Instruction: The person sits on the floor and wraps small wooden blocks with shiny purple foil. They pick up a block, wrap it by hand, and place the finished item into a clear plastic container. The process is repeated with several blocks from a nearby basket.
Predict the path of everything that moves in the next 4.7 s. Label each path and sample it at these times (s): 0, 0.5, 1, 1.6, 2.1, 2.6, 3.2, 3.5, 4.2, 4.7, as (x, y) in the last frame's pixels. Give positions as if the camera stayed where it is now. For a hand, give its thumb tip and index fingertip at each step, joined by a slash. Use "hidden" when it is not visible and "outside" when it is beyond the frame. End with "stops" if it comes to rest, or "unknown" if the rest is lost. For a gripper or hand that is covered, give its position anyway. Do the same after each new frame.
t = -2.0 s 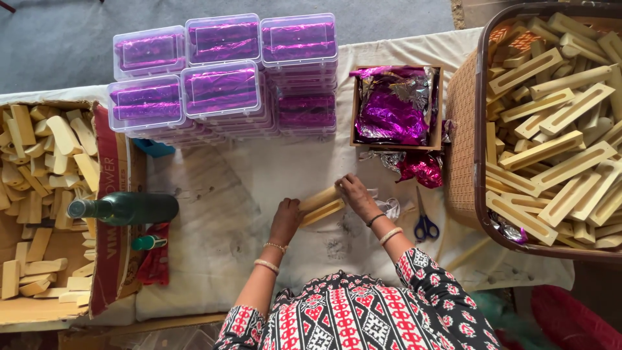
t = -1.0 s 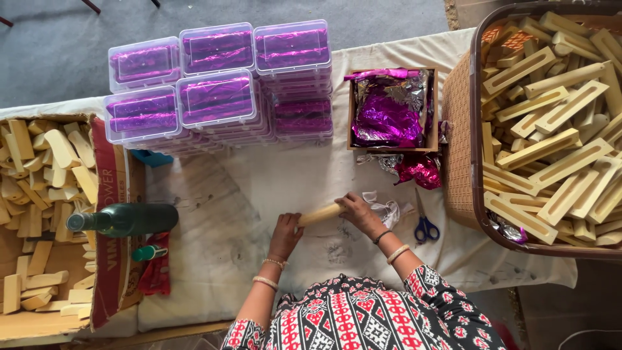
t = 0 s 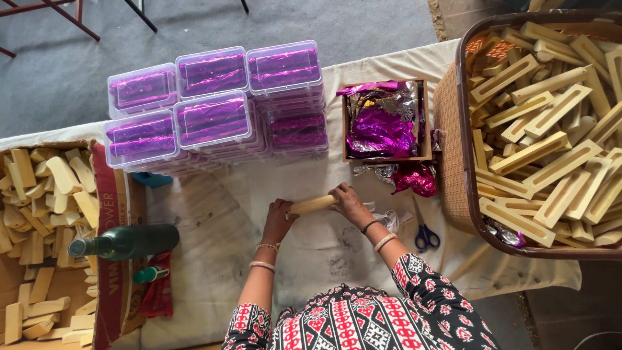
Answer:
grooved wooden block: (312, 203) (316, 210) (319, 214) (311, 212) (314, 210) (381, 201) (587, 184) (606, 190) stops
grooved wooden block: (313, 208) (317, 215) (320, 220) (312, 218) (313, 216) (310, 211) (411, 178) (527, 172) (523, 178) (518, 180)
grooved wooden block: (563, 166) (563, 166) (563, 166) (563, 166) (563, 166) (563, 166) (563, 166) (563, 166) (563, 166) (562, 143)
left hand: (297, 216)/(293, 204) (300, 223)/(295, 208) (304, 230)/(299, 216) (300, 225)/(292, 212) (296, 225)/(289, 213) (302, 223)/(295, 212) (392, 191)/(388, 182) (509, 174)/(505, 161) (537, 177)/(553, 151) (534, 167)/(540, 147)
right hand: (329, 208)/(329, 193) (331, 213)/(330, 201) (334, 222)/(334, 205) (333, 215)/(333, 202) (338, 215)/(338, 203) (401, 223)/(406, 209) (573, 213)/(584, 208) (583, 217)/(605, 216) (592, 226)/(592, 219) (599, 230)/(594, 222)

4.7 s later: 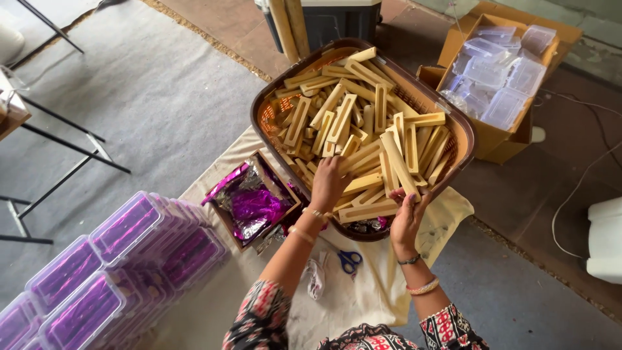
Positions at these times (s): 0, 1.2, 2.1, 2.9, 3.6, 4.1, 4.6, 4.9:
grooved wooden block: (399, 166) (248, 319) (249, 327) (254, 323) (258, 326) stops
grooved wooden block: (348, 151) (252, 322) (255, 329) (254, 309) (263, 301) (258, 313) (258, 311) (261, 306)
small white cloth rag: (316, 275) (316, 275) (316, 275) (304, 273) (257, 300) (258, 300) (276, 295) (286, 276)
left hand: (352, 174)/(344, 158) (239, 340)/(232, 326) (244, 349)/(235, 333) (245, 337)/(238, 334) (249, 338)/(247, 331) stops
right hand: (414, 194)/(411, 188) (269, 313)/(265, 299) (267, 318)/(260, 304) (275, 302)/(268, 293) (257, 329)/(246, 327) (255, 298)/(250, 295) (275, 299)/(264, 294) (287, 276)/(285, 276)

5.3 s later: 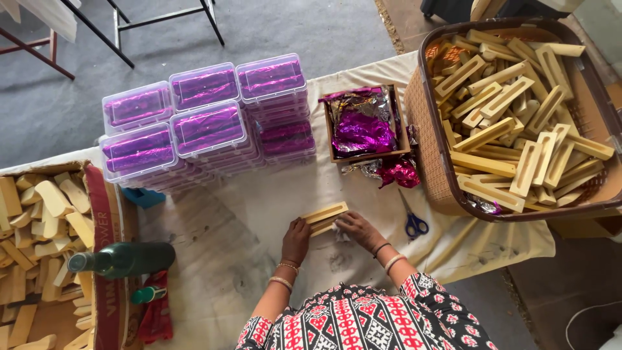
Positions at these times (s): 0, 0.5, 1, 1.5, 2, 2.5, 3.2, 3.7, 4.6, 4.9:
small white cloth rag: (341, 229) (384, 204) stops
purple and silver foil sheet: (363, 132) (363, 132) (363, 132) (363, 132) (363, 132) (366, 133) (368, 143) (366, 142) (355, 151) (355, 146)
round white stone weight: hidden hidden hidden hidden hidden hidden (373, 132) (373, 132) (365, 142) (364, 142)
left hand: (309, 230)/(309, 225) (315, 238)/(311, 225) (319, 238)/(312, 221) (319, 211)/(316, 207) (353, 164)/(350, 165) (363, 145)/(362, 115) (364, 153)/(357, 154) (342, 146)/(343, 142) (337, 156)/(339, 153) (334, 145)/(334, 144)
right hand: (346, 229)/(336, 221) (385, 210)/(386, 197) (363, 223)/(362, 212) (363, 228)/(362, 219) (361, 227)/(361, 218) (363, 226)/(363, 215) (363, 225)/(362, 214) (365, 221)/(364, 216) (364, 151)/(373, 131) (362, 149)/(373, 132)

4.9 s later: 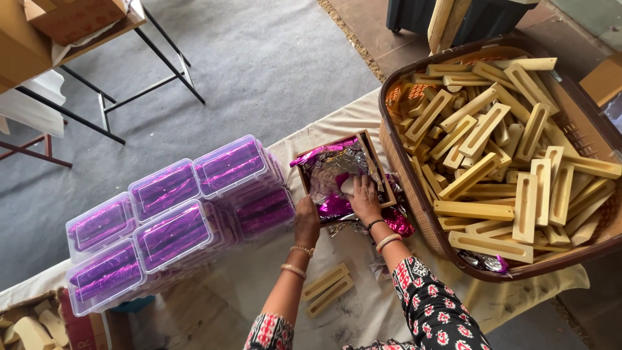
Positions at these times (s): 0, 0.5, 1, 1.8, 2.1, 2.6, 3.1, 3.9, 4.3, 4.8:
grooved wooden block: (329, 297) (329, 297) (327, 296) (323, 295) (316, 294) (314, 295) (309, 280) (311, 295) (314, 295) (320, 291)
grooved wooden block: (326, 281) (326, 281) (322, 283) (318, 285) (317, 298) (313, 300) (311, 280) (311, 299) (315, 298) (321, 296)
purple and silver foil sheet: (333, 205) (312, 250) (299, 284) (268, 314) (268, 312) (267, 315) (304, 293) (320, 294) (321, 297) (322, 292)
left hand: (313, 204)/(313, 203) (294, 269)/(296, 256) (289, 304)/(277, 282) (285, 313)/(277, 305) (286, 312)/(277, 304) (284, 315)/(270, 301) (317, 298)/(302, 287) (307, 316)/(302, 303) (308, 323)/(305, 322) (305, 301)/(304, 291)
right hand: (348, 196)/(355, 176) (343, 198)/(347, 182) (329, 278)/(321, 268) (330, 284)/(328, 276) (334, 293)/(326, 288) (330, 303)/(318, 287) (319, 304)/(313, 293) (328, 301)/(319, 285) (330, 300)/(320, 284) (334, 293)/(325, 278)

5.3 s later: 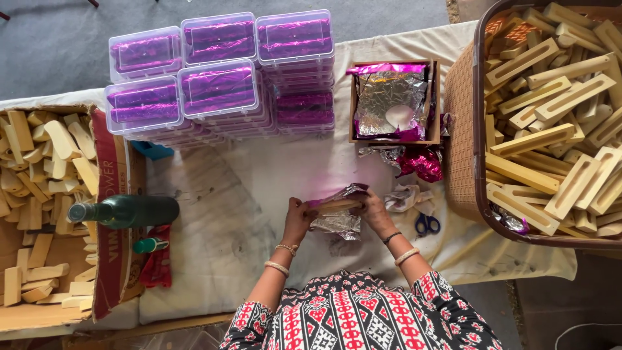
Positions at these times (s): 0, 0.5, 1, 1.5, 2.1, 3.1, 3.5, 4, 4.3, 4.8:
left hand: (316, 213)/(309, 209) (316, 213)/(311, 209) (315, 214)/(313, 208) (316, 212)/(314, 205) (316, 213)/(316, 204) (321, 220)/(321, 202) (311, 207)/(312, 205) (315, 204)/(311, 201) (314, 204)/(312, 199) (310, 201)/(310, 196)
right hand: (351, 211)/(349, 195) (353, 215)/(353, 198) (357, 197)/(359, 186) (354, 211)/(358, 202) (353, 215)/(362, 197) (346, 199)/(351, 194) (348, 202)/(354, 197) (350, 200)/(355, 193) (353, 200)/(359, 194) (352, 199)/(358, 198)

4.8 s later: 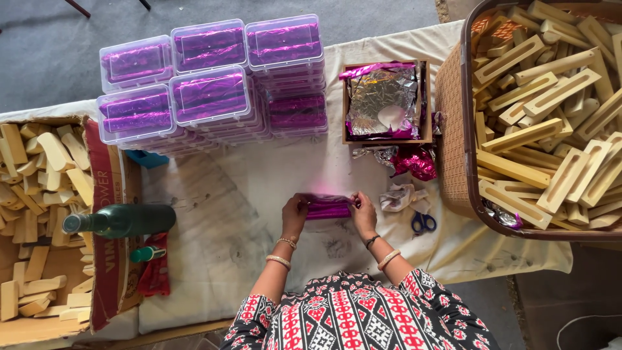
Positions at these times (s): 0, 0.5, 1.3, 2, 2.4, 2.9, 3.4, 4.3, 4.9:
purple and silver foil sheet: (328, 206) (331, 207) (332, 204) (332, 205) (333, 206) (332, 203) (331, 197) (330, 197) (324, 193)
left hand: (306, 205)/(305, 200) (331, 230)/(325, 225) (326, 221)/(329, 207) (327, 221)/(330, 207) (325, 219)/(320, 203) (320, 213)/(318, 202) (317, 205)/(313, 200) (318, 198)/(315, 190) (317, 213)/(322, 201)
right hand: (348, 202)/(353, 200) (354, 203)/(355, 194) (351, 200)/(358, 199) (348, 217)/(345, 203) (351, 215)/(350, 200) (352, 208)/(355, 196) (356, 194)/(361, 187) (350, 195)/(359, 193) (339, 196)/(338, 191)

